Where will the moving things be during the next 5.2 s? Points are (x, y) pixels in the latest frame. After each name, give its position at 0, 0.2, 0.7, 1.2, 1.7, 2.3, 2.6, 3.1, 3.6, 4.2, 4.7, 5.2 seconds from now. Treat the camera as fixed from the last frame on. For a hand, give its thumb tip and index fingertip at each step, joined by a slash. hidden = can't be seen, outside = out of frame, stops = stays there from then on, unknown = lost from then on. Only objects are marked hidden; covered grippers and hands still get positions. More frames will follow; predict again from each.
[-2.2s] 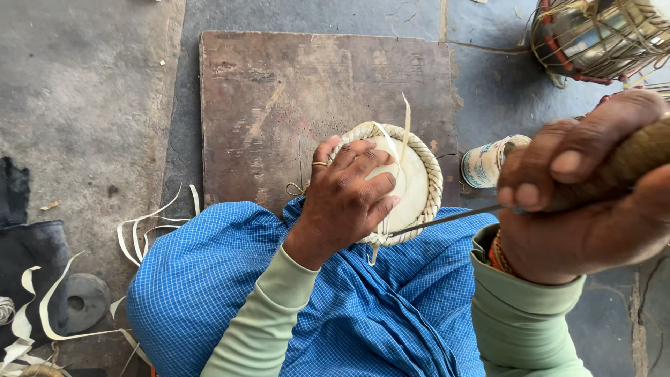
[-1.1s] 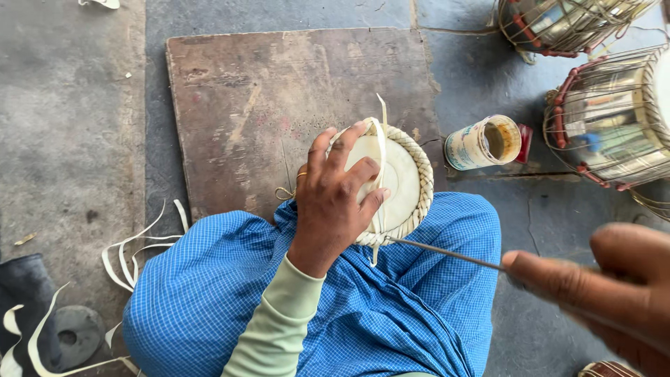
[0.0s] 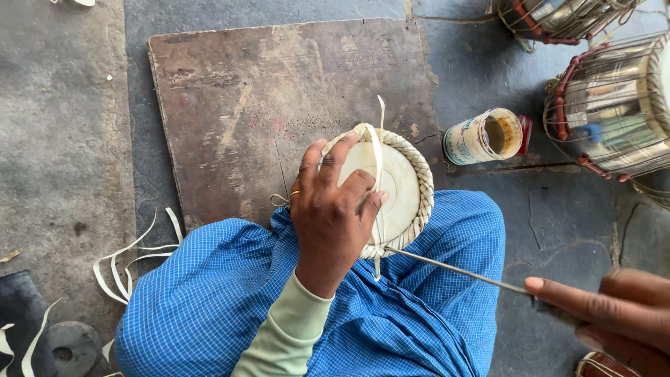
small tabla drum with braided rim: (377, 192) (375, 192) (372, 185) (359, 170) (362, 182) (362, 182) (362, 182) (359, 178) stops
wooden-handled awl: (529, 295) (525, 303) (474, 299) (421, 297) (440, 311) (440, 311) (440, 311) (418, 289) (408, 280) (419, 297) (426, 346) (426, 346)
pale rawhide strip: (378, 157) (374, 156) (375, 150) (362, 143) (472, 220) (443, 242) (385, 236) (327, 168) (328, 180) (353, 163) (352, 166) (403, 266)
pale rawhide strip: (382, 120) (381, 116) (384, 117) (380, 114) (442, 188) stops
left hand: (385, 199)/(370, 185) (382, 198)/(365, 187) (380, 189)/(364, 175) (364, 168)/(350, 161) (423, 209)/(438, 204) (371, 173)/(345, 178) (421, 269)/(411, 260) (352, 203)/(341, 207) (355, 205)/(345, 213) (359, 216)/(354, 215) (342, 202)/(340, 196) (346, 196)/(331, 189)
right hand: (582, 333)/(538, 287) (577, 335)/(545, 296) (495, 334)/(486, 300) (443, 302)/(417, 286) (476, 231)/(432, 247) (461, 271)/(447, 264) (424, 261)/(414, 241) (405, 317)/(393, 261) (398, 305)/(389, 255) (437, 325)/(432, 278) (381, 254)/(380, 235) (428, 290)/(438, 282)

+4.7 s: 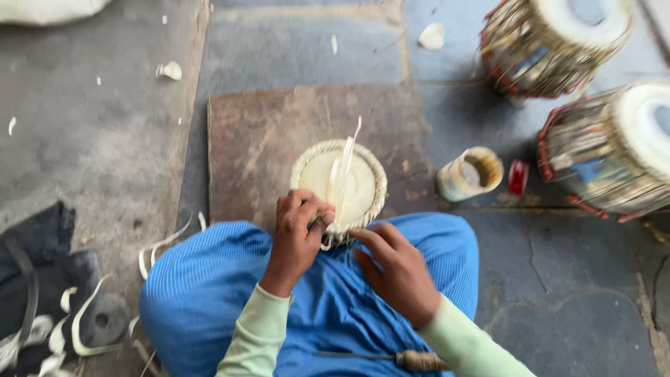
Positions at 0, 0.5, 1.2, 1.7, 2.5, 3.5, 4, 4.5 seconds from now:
wooden-handled awl: (398, 358) (398, 358) (398, 358) (398, 358) (487, 307) (344, 145) (506, 300) (514, 329)
pale rawhide strip: (337, 183) (367, 260) (360, 255) (363, 283) stops
pale rawhide strip: (353, 147) (353, 147) (368, 157) (370, 160) (333, 131) (323, 139) stops
left hand: (332, 216)/(331, 211) (336, 212)/(322, 204) (352, 199)/(341, 195) (355, 204)/(345, 200) (353, 190)/(338, 191) (359, 198)/(347, 198) stops
right hand: (360, 260)/(358, 242) (394, 290)/(404, 283) (373, 266)/(372, 280) (348, 254)/(357, 269) (535, 314)/(521, 273) (386, 147)/(407, 111) (578, 333)/(520, 318) (568, 374)/(530, 339)

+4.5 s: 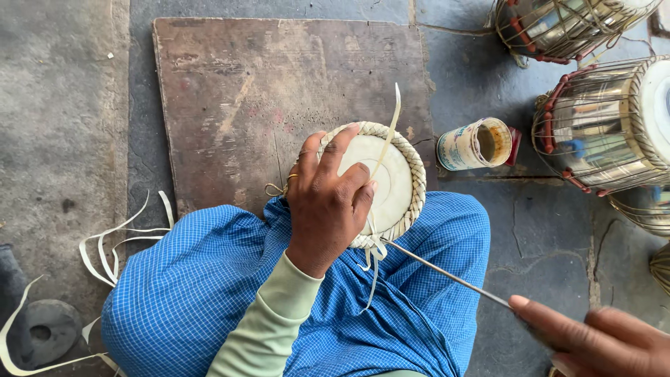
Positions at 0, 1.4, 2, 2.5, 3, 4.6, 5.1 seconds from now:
small tabla drum with braided rim: (368, 185) (362, 180) (372, 179) (372, 179) (372, 179) (354, 170) (348, 170)
wooden-handled awl: (518, 311) (406, 312) (419, 314) (419, 314) (419, 314) (442, 285) (487, 357)
pale rawhide strip: (389, 136) (380, 134) (382, 216) (373, 218) (366, 225) (364, 224) (351, 221)
left hand: (374, 185)/(362, 180) (357, 180)/(346, 177) (377, 225)/(385, 223) (386, 211)/(374, 210) (393, 252)/(384, 242) (347, 211)/(347, 209) (342, 221)/(341, 212)
right hand: (556, 345)/(526, 316) (416, 329)/(403, 301) (382, 236)/(372, 242) (372, 227)/(373, 228) (393, 256)/(379, 231) (436, 297)/(433, 261) (369, 233)/(358, 244)

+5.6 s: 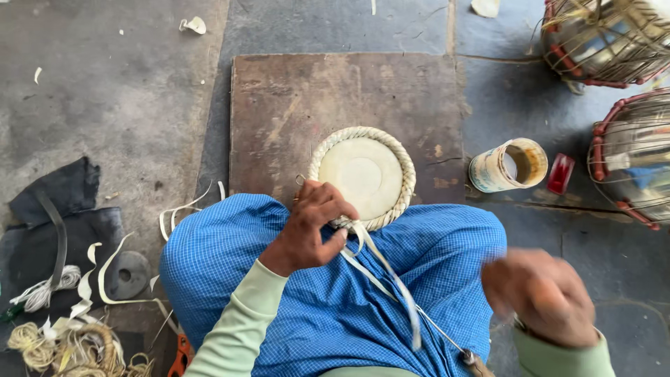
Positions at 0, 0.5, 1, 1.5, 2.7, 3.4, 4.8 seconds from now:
small tabla drum with braided rim: (361, 178) (363, 179) (364, 177) (363, 177) (359, 140) stops
wooden-handled awl: (466, 356) (466, 356) (466, 356) (506, 325) (337, 105) (353, 110) (381, 164)
pale rawhide strip: (368, 275) (368, 275) (380, 270) (341, 150) (373, 59) (379, 33) (362, 33)
pale rawhide strip: (393, 278) (383, 219) (376, 213) (350, 184) hidden hidden hidden
left hand: (345, 230)/(353, 218) (361, 242)/(356, 225) (376, 218)/(362, 217) (303, 115)/(283, 137) (371, 124)/(359, 107) (395, 122)/(362, 101) (385, 122)/(355, 114)
right hand: (521, 278)/(485, 285) (391, 247)/(385, 257) (493, 338)/(487, 304) (506, 360)/(500, 344) (447, 236)/(455, 198) (449, 220)/(457, 183) (415, 204)/(403, 189)

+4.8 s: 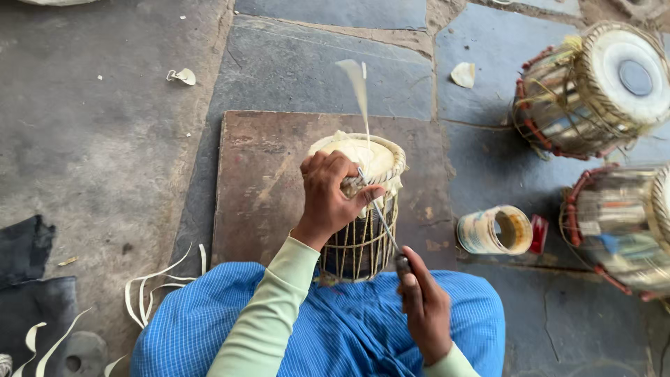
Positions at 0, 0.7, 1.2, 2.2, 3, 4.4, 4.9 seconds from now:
small tabla drum with braided rim: (357, 207) (378, 248) (368, 245) (371, 256) (375, 250) (378, 213) (397, 229)
wooden-handled awl: (400, 258) outside outside outside outside (426, 297) (464, 354)
pale rawhide strip: (362, 105) (382, 233) (406, 344) (390, 334) (352, 267) (390, 160) (481, 200)
left hand: (384, 191)/(351, 180) (382, 263)/(374, 260) (368, 267)/(364, 267) (403, 358)/(402, 338) (378, 279)/(373, 278) (383, 184)/(386, 183) (438, 219)/(437, 220)
right hand: (410, 271)/(395, 252) (408, 306)/(387, 310) (421, 360)/(402, 347) (405, 357)/(392, 345) (403, 331)/(395, 322) (399, 302)/(384, 281) (435, 362)/(441, 334)

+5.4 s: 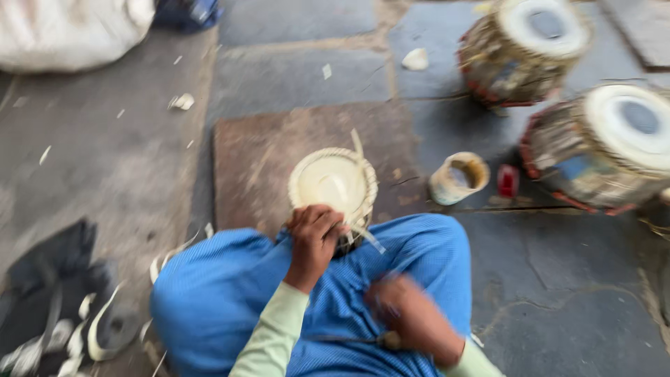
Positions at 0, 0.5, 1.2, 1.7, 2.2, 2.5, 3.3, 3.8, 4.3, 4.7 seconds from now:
wooden-handled awl: (382, 339) (378, 340) (378, 340) (378, 340) (378, 340) (378, 340) (411, 164) (335, 131) (299, 127) (351, 153)
pale rawhide strip: (366, 236) (371, 261) (370, 250) (362, 231) (356, 289) (357, 293) (340, 268) stops
pale rawhide strip: (359, 157) (403, 249) (407, 231) (403, 220) (401, 235) (391, 226) (355, 170) (364, 179) (351, 191) (354, 182)
left hand: (347, 226)/(344, 216) (355, 238)/(356, 232) (346, 240)/(347, 226) (353, 243)/(354, 218) (353, 249)/(352, 227) (346, 246)/(348, 221) (345, 189)/(339, 187) (350, 198)/(347, 196) (348, 199)/(345, 197) (346, 198)/(344, 191)
right hand: (379, 323)/(374, 303) (386, 292)/(393, 290) (384, 267)/(383, 265) (358, 248)/(378, 225) (362, 260)/(362, 251) (362, 270)/(365, 257) (518, 148)/(480, 139) (436, 108)/(416, 93) (355, 82)/(342, 61) (450, 131)/(438, 96)

